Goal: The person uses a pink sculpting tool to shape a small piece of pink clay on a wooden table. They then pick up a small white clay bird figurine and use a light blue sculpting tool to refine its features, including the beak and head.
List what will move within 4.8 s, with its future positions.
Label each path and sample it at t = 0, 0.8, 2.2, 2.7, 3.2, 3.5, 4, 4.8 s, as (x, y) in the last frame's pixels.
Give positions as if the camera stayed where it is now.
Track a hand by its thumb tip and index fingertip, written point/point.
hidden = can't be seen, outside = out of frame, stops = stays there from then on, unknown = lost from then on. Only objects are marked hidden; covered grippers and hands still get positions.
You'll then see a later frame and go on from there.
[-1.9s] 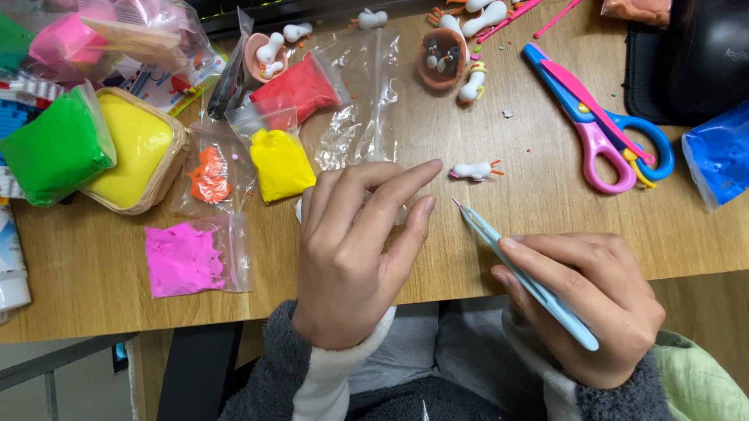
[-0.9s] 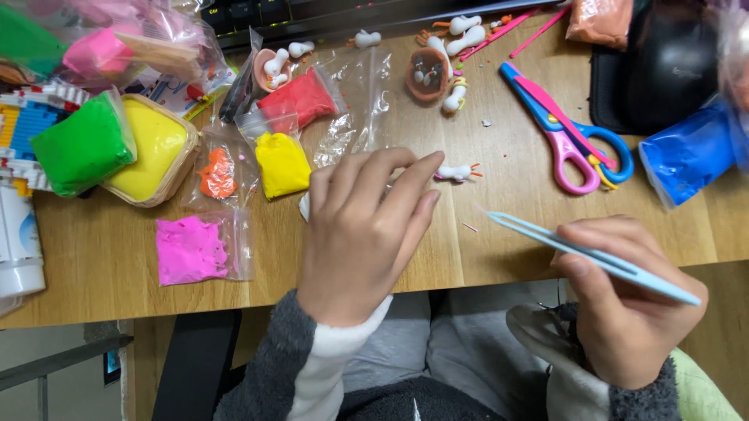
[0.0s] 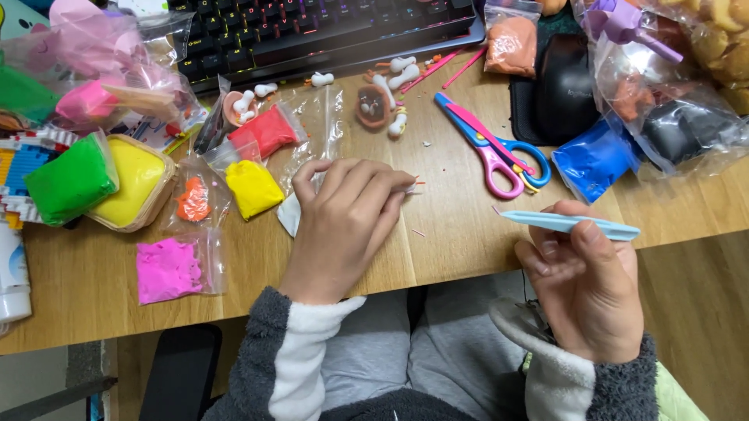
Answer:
light blue plastic tweezers: (571, 225) (552, 227) (509, 256) (506, 253) (505, 252) (505, 252) (509, 253) (516, 251)
white clay bird with pink cap: hidden (385, 211) (413, 227) (422, 236) (424, 239) (426, 240) (433, 244) (426, 230)
tiny pink clay strip: (496, 210) (469, 212) (433, 264) (434, 260) (436, 260) (436, 260) (439, 266) (448, 261)
left hand: (405, 195)/(409, 185) (380, 223)/(384, 200) (396, 234)/(413, 240) (405, 243)/(427, 245) (406, 246)/(423, 254) (406, 245)/(423, 258) (408, 245)/(431, 262) (407, 241)/(420, 223)
right hand: (579, 226)/(561, 210) (555, 229)/(540, 213) (519, 257)/(493, 249) (515, 254)/(494, 242) (516, 253)/(494, 240) (518, 252)/(496, 242) (523, 253)/(495, 251) (530, 250)/(503, 241)

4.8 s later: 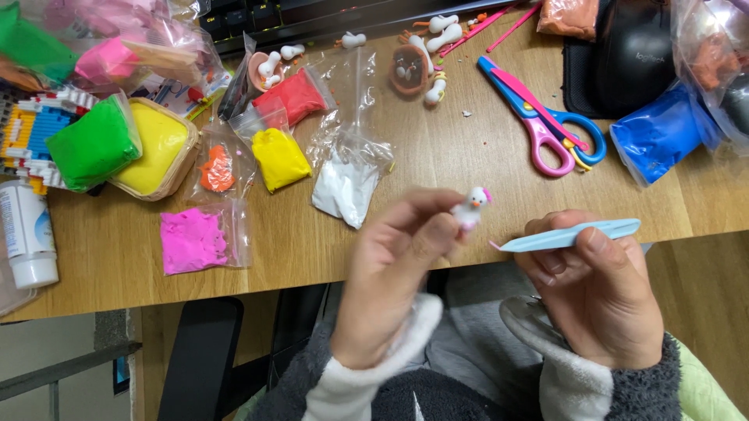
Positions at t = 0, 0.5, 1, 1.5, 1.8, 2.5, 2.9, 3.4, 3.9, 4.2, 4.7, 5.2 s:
light blue plastic tweezers: (570, 236) (591, 229) (572, 238) (555, 247) (567, 247) (588, 262) (584, 263) (579, 267) (573, 270) stops
white clay bird with pink cap: (470, 210) (449, 163) (444, 155) stops
tiny pink clay strip: (495, 246) (508, 222) (502, 238) (486, 252) (487, 247) (520, 276) (521, 283) (516, 288) (514, 289) (512, 291) (510, 292) (507, 283)
left hand: (451, 222)/(463, 203) (451, 174)/(440, 161) (474, 238)/(482, 215) (479, 247)/(488, 248) (476, 240)/(482, 242) (511, 270)/(515, 273) (511, 273)/(516, 277) (513, 281)/(511, 286) (504, 285)/(501, 289) (502, 289)/(503, 297) (501, 283)/(506, 291) (504, 288)/(503, 290)
right hand: (586, 236)/(555, 225) (603, 228)/(584, 214) (589, 239)/(565, 227) (571, 244)/(547, 232) (584, 247)/(556, 232) (521, 278)/(570, 265) (519, 289)/(563, 267) (514, 298)/(559, 272) (502, 300)/(543, 273) (503, 306)/(545, 276) (504, 309)/(551, 276) (500, 301)/(540, 273)

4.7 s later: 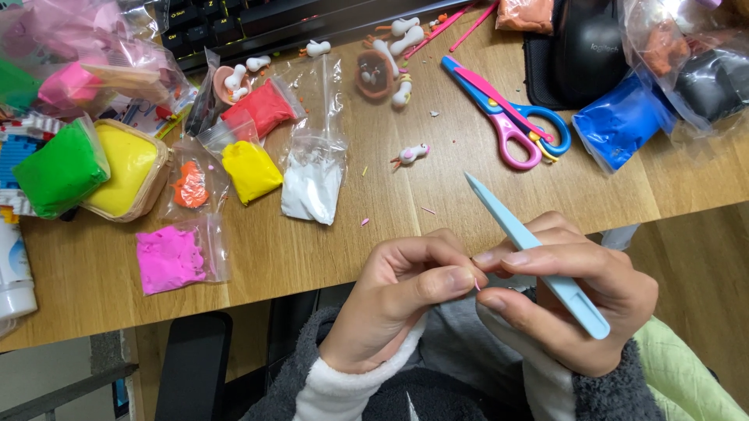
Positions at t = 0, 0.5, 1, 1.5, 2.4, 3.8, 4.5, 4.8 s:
light blue plastic tweezers: (536, 255) (537, 260) (543, 244) (583, 280) (587, 292) (567, 313) (573, 304) (567, 302)
tiny pink clay strip: (477, 285) (475, 276) (473, 267) (460, 246) hidden (457, 255) (459, 278) (454, 287)
left hand: (469, 277)/(474, 284) (472, 281)/(472, 283) (464, 263)/(474, 264) (446, 245)/(462, 246) (451, 257)/(456, 255) (453, 258)/(451, 258) (449, 272)/(459, 278) (448, 279)/(456, 277)
right hand: (476, 302)/(517, 266) (471, 294)/(506, 264) (491, 290)/(519, 233) (601, 290)/(565, 255) (591, 309)/(573, 272) (556, 324)/(548, 289) (574, 314)/(552, 286) (570, 314)/(545, 287)

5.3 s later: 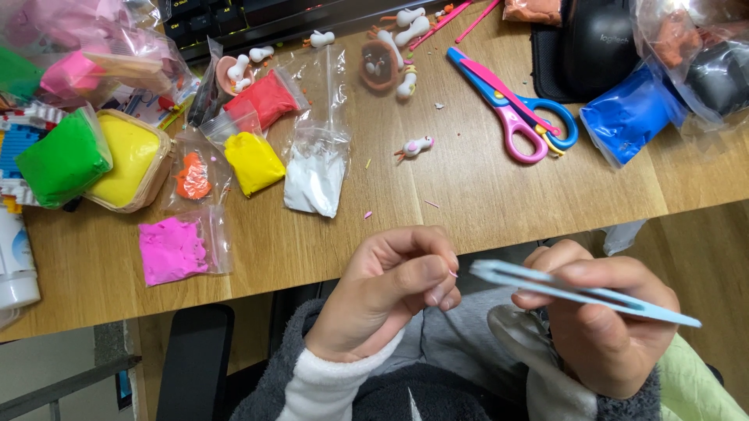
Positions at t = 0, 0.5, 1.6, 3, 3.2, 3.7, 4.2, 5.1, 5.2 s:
light blue plastic tweezers: (585, 295) (548, 268) (558, 269) (582, 289) (583, 286) (586, 279) (588, 266) (596, 260) (611, 258)
white clay bird with pink cap: (415, 147) (415, 147) (415, 147) (415, 147) (415, 147) (415, 147) (415, 147) (466, 200) (472, 204)
tiny pink clay strip: (453, 274) (486, 290) (498, 298) (459, 247) (459, 247) (462, 243) (468, 234) (476, 235) (495, 236)
left hand: (447, 265)/(450, 272) (474, 282)/(470, 282) (484, 296)/(484, 292) (452, 242)/(454, 242) (452, 244)/(454, 241) (422, 222)/(434, 210) (417, 163)/(417, 121) (461, 221)/(455, 198) (465, 225)/(456, 194)
right hand: (591, 311)/(567, 275) (495, 302)/(533, 270) (504, 315)/(545, 272) (578, 298)/(572, 273) (581, 295)/(571, 272) (593, 286)/(577, 266) (591, 269)/(576, 253) (611, 264)/(583, 249) (637, 260)/(603, 249)

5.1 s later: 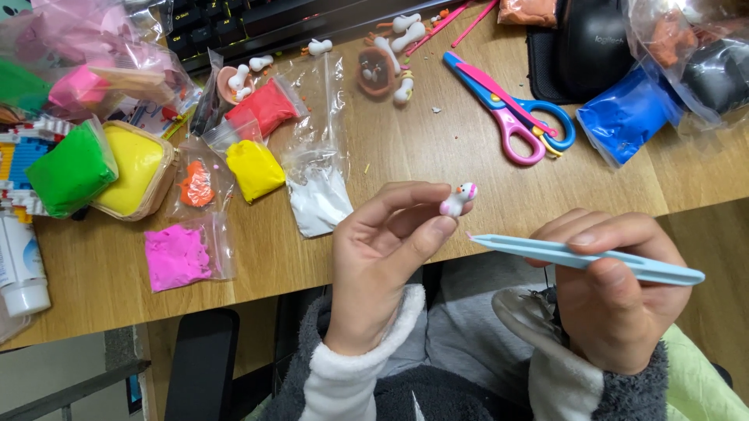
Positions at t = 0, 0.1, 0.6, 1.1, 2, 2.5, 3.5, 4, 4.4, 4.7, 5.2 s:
light blue plastic tweezers: (588, 258) (602, 256) (579, 240) (577, 235) (598, 250) (593, 251) stops
white clay bird with pink cap: (458, 201) (464, 204) (482, 206) (483, 212) (477, 230) (476, 233) stops
tiny pink clay strip: (469, 235) (488, 236) (479, 220) (480, 219) (481, 255) stops
left hand: (452, 222)/(446, 199) (457, 225)/(448, 195) (480, 226)/(470, 202) (462, 218)/(475, 204) (455, 239)/(460, 222) (457, 243)/(458, 226) (460, 247)/(456, 226) stops
right hand: (601, 262)/(576, 247) (627, 258)/(595, 247) (613, 243)/(581, 230) (612, 235)/(577, 227) (617, 246)/(587, 239) (608, 245)/(582, 239) (608, 246)/(579, 242) (607, 246)/(578, 242) (606, 246)/(580, 241) stops

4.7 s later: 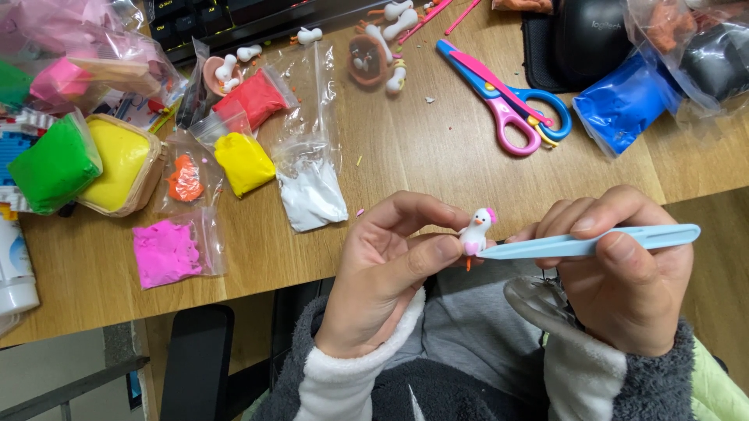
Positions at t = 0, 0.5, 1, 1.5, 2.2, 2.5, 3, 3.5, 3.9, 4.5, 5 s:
light blue plastic tweezers: (589, 246) (589, 245) (649, 222) (579, 224) (582, 225) (580, 225) (580, 220) (577, 221) (577, 220) (572, 217) (554, 203)
white clay bird with pink cap: (476, 233) (476, 232) (460, 216) (470, 224) (476, 229) stops
left hand: (456, 246)/(451, 224) (458, 246)/(449, 223) (441, 230)/(435, 215) (452, 244)/(437, 222) (458, 247)/(445, 223) (460, 248)/(444, 226) (462, 253)/(446, 230) (464, 254)/(448, 231) (462, 255)/(446, 232) (466, 253)/(447, 232) (461, 249)/(443, 228)
right hand: (604, 239)/(579, 233) (604, 238)/(582, 235) (720, 243)/(660, 214) (488, 257)/(550, 243) (491, 253)/(555, 243) (493, 254)/(556, 244) (495, 258)/(558, 239) (496, 262)/(556, 240) (495, 262)/(555, 240) (498, 261)/(555, 237) (506, 264)/(540, 219)

